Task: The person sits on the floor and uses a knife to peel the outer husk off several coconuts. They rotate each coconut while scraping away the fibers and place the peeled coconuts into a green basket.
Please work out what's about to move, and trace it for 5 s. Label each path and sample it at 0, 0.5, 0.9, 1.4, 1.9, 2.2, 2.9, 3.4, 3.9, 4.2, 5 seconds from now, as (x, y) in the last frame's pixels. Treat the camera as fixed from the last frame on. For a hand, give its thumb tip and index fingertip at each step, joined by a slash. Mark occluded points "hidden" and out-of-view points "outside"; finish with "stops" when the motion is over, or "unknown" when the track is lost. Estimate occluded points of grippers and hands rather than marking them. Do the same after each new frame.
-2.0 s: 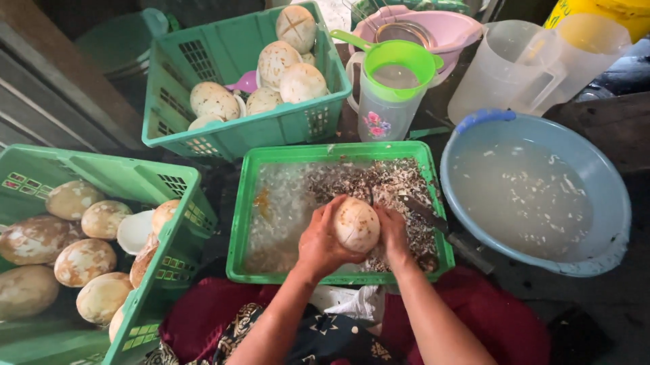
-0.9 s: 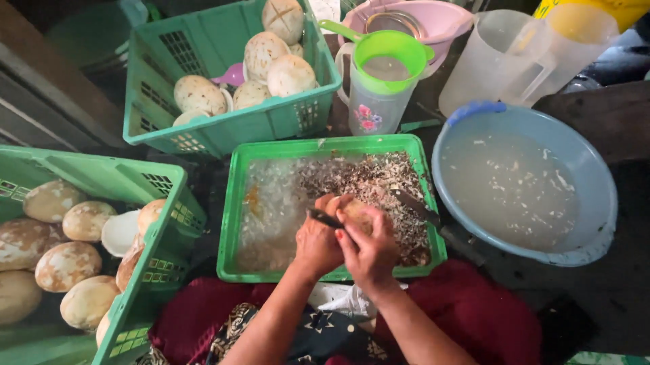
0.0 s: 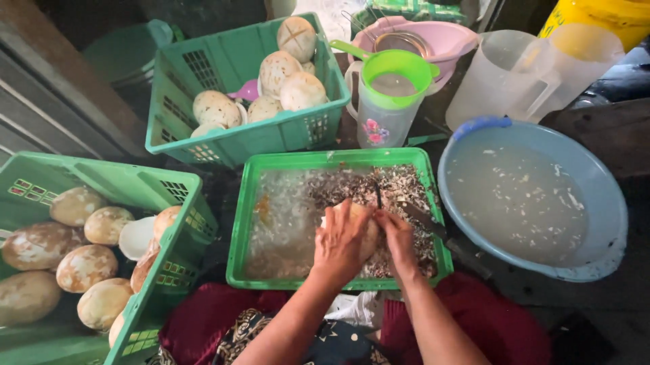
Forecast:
pale round coconut: (353, 229) (354, 231) (350, 237) (355, 237) (355, 237) (353, 237) (353, 237) (353, 238) (329, 254) (326, 261) (357, 232)
small dark peeling knife: (379, 201) (381, 196) (382, 194) (388, 195) (386, 193) (386, 191) (387, 191) (385, 194) (398, 205) (436, 195) (390, 204)
left hand: (360, 260)/(368, 211) (362, 257)/(351, 205) (361, 264)/(349, 204) (361, 255)/(347, 207) (363, 259)/(350, 204) (362, 258)/(350, 204) (362, 263)/(350, 203) (365, 270)/(348, 202) (345, 256)/(321, 187) (328, 171)/(320, 187) (375, 246)/(354, 202)
right hand: (372, 209)/(367, 208) (358, 216)/(362, 216) (385, 209)/(385, 207) (394, 242)/(383, 206) (386, 242)/(380, 209) (389, 244)/(381, 207) (390, 228)/(384, 207) (385, 210)/(384, 206) (401, 192)/(390, 197) (424, 184)/(408, 187) (394, 219)/(386, 210)

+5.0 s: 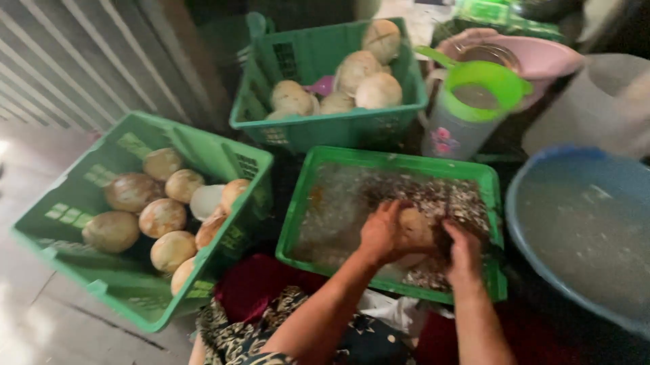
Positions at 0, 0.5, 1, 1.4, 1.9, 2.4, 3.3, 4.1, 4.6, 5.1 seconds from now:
small dark peeling knife: (447, 215) (401, 221) (434, 207) (443, 207) hidden hidden (422, 221) (421, 207) (440, 214) hidden
left hand: (428, 251)/(412, 204) (422, 269)/(418, 211) (425, 270)/(419, 212) (425, 263)/(410, 203) (418, 268)/(408, 206) (414, 249)/(410, 207) (425, 267)/(412, 207) (414, 272)/(409, 214) (399, 272)/(422, 210) (418, 265)/(405, 203)
right hand: (449, 231)/(441, 221) (417, 231)/(415, 234) (426, 215)/(421, 215) (434, 218)/(430, 216) (423, 217)/(423, 216) (402, 237)/(405, 226) (420, 227)/(414, 231) (423, 219)/(425, 220) (441, 223)/(434, 223) (413, 233)/(413, 228)

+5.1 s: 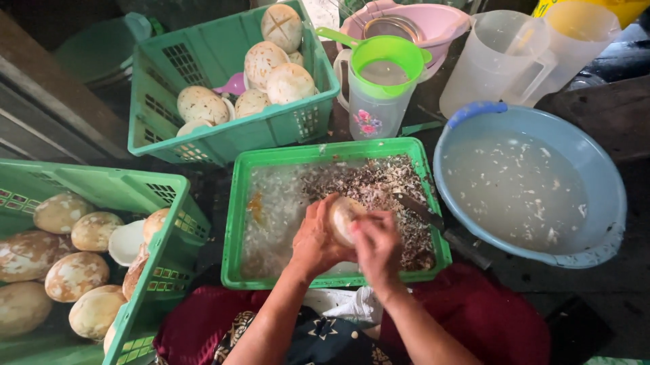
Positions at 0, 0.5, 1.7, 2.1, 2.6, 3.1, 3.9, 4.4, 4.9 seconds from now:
small dark peeling knife: hidden hidden (383, 195) (380, 199) (375, 200) (370, 200) (353, 192) (377, 192) (368, 190)
left hand: (361, 255)/(337, 195) (352, 256)/(351, 196) (368, 257)/(347, 191) (355, 259)/(356, 204) (360, 261)/(342, 194) (362, 255)/(349, 196) (360, 257)/(346, 206) (359, 254)/(348, 192) (364, 251)/(346, 194)
right hand: (351, 225)/(350, 219) (349, 210)/(351, 208) (376, 203)/(371, 202) (376, 201)/(370, 208) (364, 215)/(362, 218) (366, 210)/(362, 207) (358, 206)/(362, 204) (365, 207)/(362, 206) (373, 203)/(380, 195)

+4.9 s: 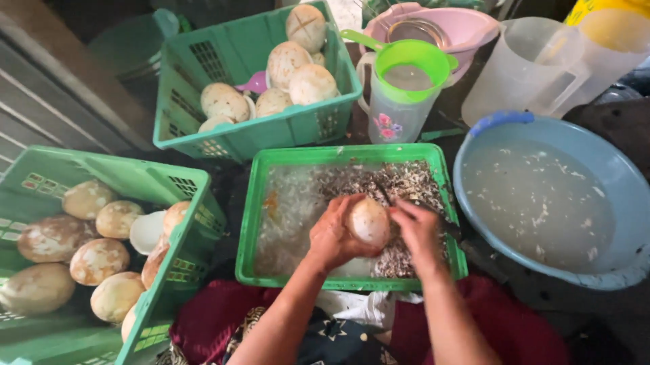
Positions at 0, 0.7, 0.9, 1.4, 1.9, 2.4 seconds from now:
small dark peeling knife: (386, 197) (477, 190) (498, 189) (494, 197) (509, 180) (405, 201)
right hand: (390, 210)/(398, 202) (485, 251)/(495, 204) (504, 198)/(509, 207) (497, 209)/(502, 212) (509, 195)/(520, 189) (402, 217)/(398, 212)

